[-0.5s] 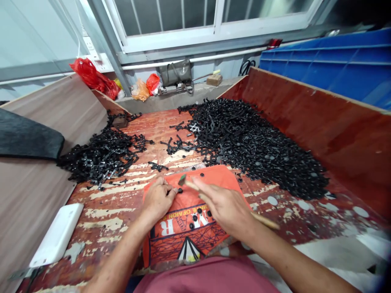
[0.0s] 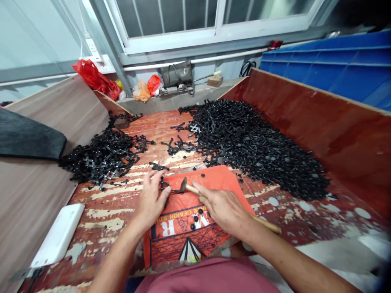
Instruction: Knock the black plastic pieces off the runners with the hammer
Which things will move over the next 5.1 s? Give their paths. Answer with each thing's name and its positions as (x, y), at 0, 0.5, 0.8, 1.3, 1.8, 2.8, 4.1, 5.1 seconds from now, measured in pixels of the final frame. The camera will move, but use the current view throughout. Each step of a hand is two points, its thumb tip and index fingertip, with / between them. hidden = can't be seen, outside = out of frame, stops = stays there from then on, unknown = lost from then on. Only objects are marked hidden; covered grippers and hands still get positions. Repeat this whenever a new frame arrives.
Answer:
green-headed hammer with wooden handle: (213, 200) (215, 181) (213, 181) (223, 188) (228, 194) (227, 189) (221, 197) (206, 179)
black plastic runner: (168, 189) (165, 186) (163, 202) (173, 201) (186, 190) (186, 189) (185, 191) (172, 198)
left hand: (167, 187)/(163, 173) (168, 183)/(166, 186) (163, 194)/(168, 198) (176, 186)/(173, 196) (186, 183)/(183, 193) (186, 183)/(186, 193) (185, 183)/(185, 189) (167, 200)/(163, 195)
right hand: (201, 198)/(190, 182) (209, 182)/(203, 175) (201, 178)/(200, 179) (215, 187)/(207, 179) (220, 192)/(211, 182) (221, 188)/(211, 171) (213, 192)/(202, 175) (194, 180)/(195, 180)

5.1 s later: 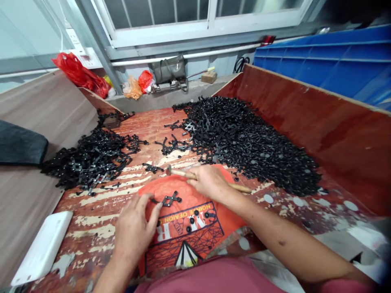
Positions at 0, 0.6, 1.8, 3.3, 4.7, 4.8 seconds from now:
green-headed hammer with wooden handle: (202, 179) (208, 189) (214, 207) (223, 203) (235, 215) (238, 219)
black plastic runner: (167, 200) (174, 200) (175, 189) (181, 191) (178, 242) (179, 241)
left hand: (161, 203)/(157, 197) (170, 206)/(177, 200) (185, 186)/(180, 182) (185, 189)/(186, 186) (183, 228)/(178, 239) (183, 229)/(179, 240)
right hand: (189, 180)/(190, 181) (199, 192)/(198, 194) (209, 208)/(197, 199) (213, 200)/(200, 184) (226, 210)/(214, 193) (230, 215)/(216, 198)

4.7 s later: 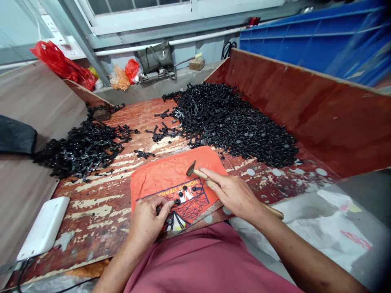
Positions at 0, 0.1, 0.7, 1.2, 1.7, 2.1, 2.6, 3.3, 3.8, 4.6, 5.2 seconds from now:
green-headed hammer with wooden handle: (217, 184) (218, 185) (213, 202) (209, 212) (208, 198) (218, 214) (216, 206) (214, 191) (215, 197) (219, 202) (214, 206)
black plastic runner: (168, 212) (168, 211) (170, 213) (168, 215) (151, 211) hidden hidden hidden hidden hidden hidden
black plastic runner: (144, 154) (144, 154) (144, 154) (144, 154) (144, 154) (144, 154) (135, 147) (158, 187) (160, 194) (170, 195) (170, 195)
left hand: (172, 200)/(168, 211) (172, 200)/(169, 211) (172, 201)/(169, 213) (172, 201)/(167, 216) (154, 194)/(153, 205) (104, 153)/(105, 145) (141, 151)/(141, 147) (165, 188)/(166, 191) (168, 191)/(169, 191) (174, 190)/(175, 197) (174, 191)/(173, 196)
right hand: (209, 180)/(198, 168) (211, 183)/(199, 171) (208, 201)/(192, 184) (203, 209)/(188, 193) (205, 200)/(191, 188) (212, 213)/(200, 214) (208, 209)/(202, 210) (206, 191)/(207, 194) (208, 198)/(201, 194) (212, 200)/(199, 189) (206, 202)/(193, 185)

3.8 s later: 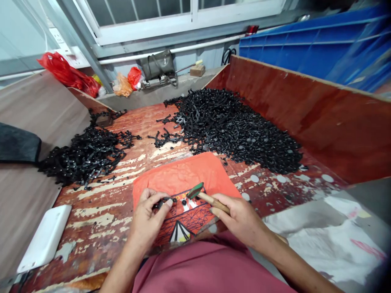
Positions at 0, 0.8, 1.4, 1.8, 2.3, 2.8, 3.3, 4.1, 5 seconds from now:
green-headed hammer with wooden handle: (220, 206) (224, 212) (220, 217) (218, 213) (192, 198) (202, 198) (194, 191) (205, 199) (229, 203)
black plastic runner: (163, 203) (173, 204) (173, 204) (173, 202) (193, 240) (185, 225) (183, 217) (176, 204) (174, 188)
left hand: (171, 201)/(172, 199) (178, 198)/(178, 205) (178, 199)/(177, 205) (177, 198)/(177, 205) (207, 239)/(207, 243) (200, 232)/(191, 198) (194, 218)/(183, 180) (173, 192)/(167, 184) (185, 187)/(179, 177)
right hand: (213, 207)/(205, 202) (217, 210)/(204, 198) (211, 212)/(197, 194) (208, 213)/(195, 195) (187, 196)/(191, 211) (185, 204)/(181, 195) (188, 202)/(187, 198) (190, 207)/(194, 202) (220, 205)/(214, 200)

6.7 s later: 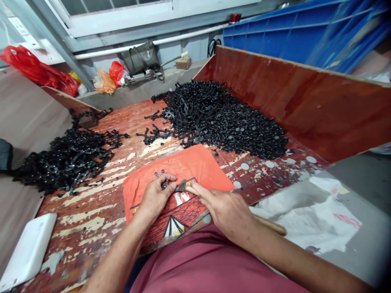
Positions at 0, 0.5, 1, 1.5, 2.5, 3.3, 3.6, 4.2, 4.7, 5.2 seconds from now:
green-headed hammer with wooden handle: (215, 201) (218, 186) (230, 202) (228, 202) (228, 201) (227, 149) (226, 152) (173, 177) (194, 181) (183, 190)
black plastic runner: (166, 184) (165, 187) (184, 200) (185, 200) (183, 201) (165, 194) (163, 196) (161, 198) (173, 193) (174, 202)
left hand: (177, 185)/(176, 181) (171, 178)/(167, 165) (187, 185)/(184, 189) (187, 187)/(185, 189) (183, 186)/(185, 186) (168, 188)/(168, 181) (170, 193)/(159, 189) (160, 205)/(165, 201) (169, 194)/(168, 192) (167, 194)/(161, 202)
right hand: (206, 199)/(193, 181) (213, 190)/(202, 169) (222, 198)/(211, 182) (216, 198)/(204, 183) (214, 199)/(203, 181) (223, 151)/(222, 154) (213, 147)/(213, 151) (175, 184)/(175, 185) (186, 186)/(190, 190) (175, 202)/(176, 196)

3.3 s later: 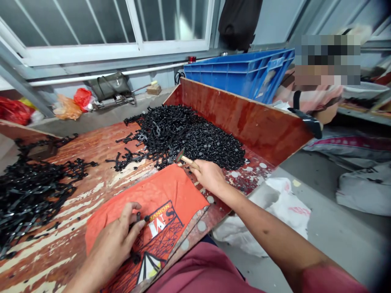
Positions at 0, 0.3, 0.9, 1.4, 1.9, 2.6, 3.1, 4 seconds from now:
green-headed hammer with wooden handle: (197, 167) (199, 168) (149, 203) (170, 205) (160, 216) (190, 210) (193, 213) (187, 213)
black plastic runner: (138, 226) (136, 230) (132, 234) (145, 225) (147, 235) (134, 223) (138, 217) (139, 219)
left hand: (141, 218)/(141, 210) (143, 225)/(130, 222) (131, 243)/(137, 237) (141, 226)/(140, 224) (140, 227)/(134, 237) (136, 220)/(135, 218) (147, 214)/(143, 213) (148, 212)/(143, 213)
right hand: (193, 169)/(194, 172) (186, 166)/(186, 169) (149, 212)/(149, 214) (159, 213)/(164, 216) (148, 234)/(149, 227) (182, 214)/(181, 216) (184, 214)/(174, 207) (171, 214)/(156, 200)

